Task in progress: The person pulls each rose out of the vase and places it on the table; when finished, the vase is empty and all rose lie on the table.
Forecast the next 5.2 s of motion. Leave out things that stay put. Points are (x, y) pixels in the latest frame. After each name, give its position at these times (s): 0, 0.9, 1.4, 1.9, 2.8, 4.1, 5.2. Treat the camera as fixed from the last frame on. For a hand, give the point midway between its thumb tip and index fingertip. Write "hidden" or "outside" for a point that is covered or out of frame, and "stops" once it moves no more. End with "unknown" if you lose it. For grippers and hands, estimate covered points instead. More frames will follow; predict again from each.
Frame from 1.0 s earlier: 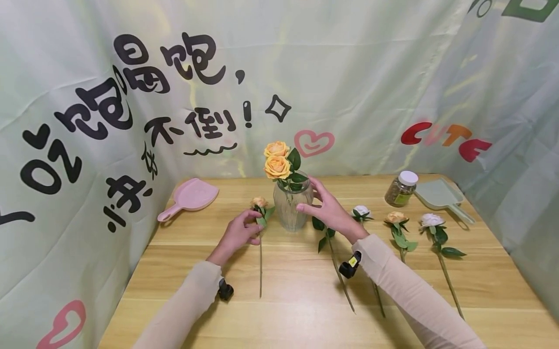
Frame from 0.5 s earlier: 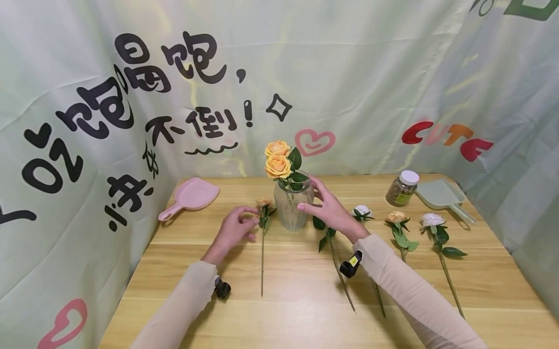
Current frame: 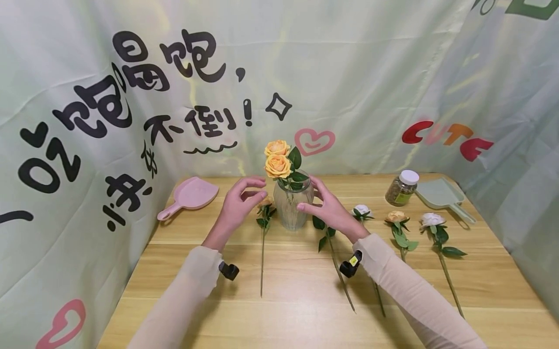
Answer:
orange rose with stem: (286, 186) (284, 174) (255, 149) (214, 147) (227, 221) (234, 227) (238, 228)
left hand: (270, 189) (284, 171) (254, 140) (213, 132) (233, 211) (239, 212) (294, 180)

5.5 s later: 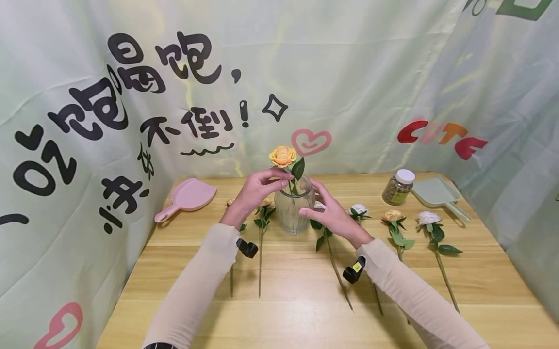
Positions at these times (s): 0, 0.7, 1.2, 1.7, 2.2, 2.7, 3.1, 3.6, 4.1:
orange rose with stem: (289, 178) (278, 160) (277, 153) (250, 131) (200, 132) (196, 194) (198, 228) (201, 246) (203, 246)
left hand: (294, 180) (284, 153) (282, 145) (254, 122) (208, 119) (200, 181) (197, 217) (207, 237) (208, 235)

